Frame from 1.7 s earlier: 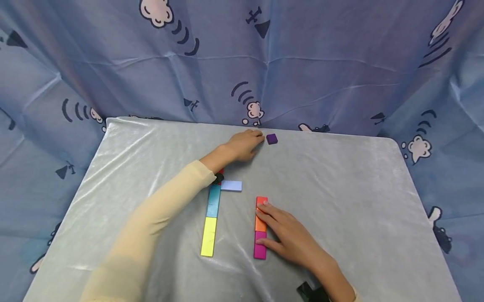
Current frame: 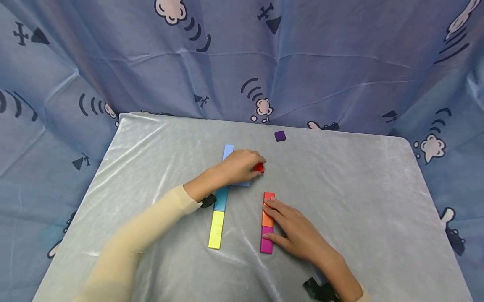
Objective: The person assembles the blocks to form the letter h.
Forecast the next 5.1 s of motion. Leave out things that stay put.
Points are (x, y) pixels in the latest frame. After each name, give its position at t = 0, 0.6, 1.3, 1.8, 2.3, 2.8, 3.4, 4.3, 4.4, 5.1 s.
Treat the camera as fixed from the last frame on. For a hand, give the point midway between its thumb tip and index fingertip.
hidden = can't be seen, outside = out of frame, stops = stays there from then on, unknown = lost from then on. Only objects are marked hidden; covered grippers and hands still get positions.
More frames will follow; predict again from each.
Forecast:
small red square block: (259, 169) (257, 181) stops
left hand: (271, 169) (270, 181) (269, 182) (268, 182) (267, 182) (267, 183) (268, 183) (279, 158) (280, 156) (287, 143)

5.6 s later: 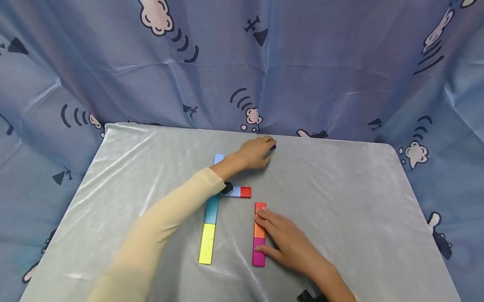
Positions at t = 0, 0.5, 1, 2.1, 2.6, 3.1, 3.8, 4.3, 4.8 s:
small dark purple square block: (273, 147) (269, 153) (265, 159) (263, 177) (262, 191) (260, 196) stops
left hand: (281, 148) (278, 154) (271, 159) (271, 178) (270, 189) (267, 194) stops

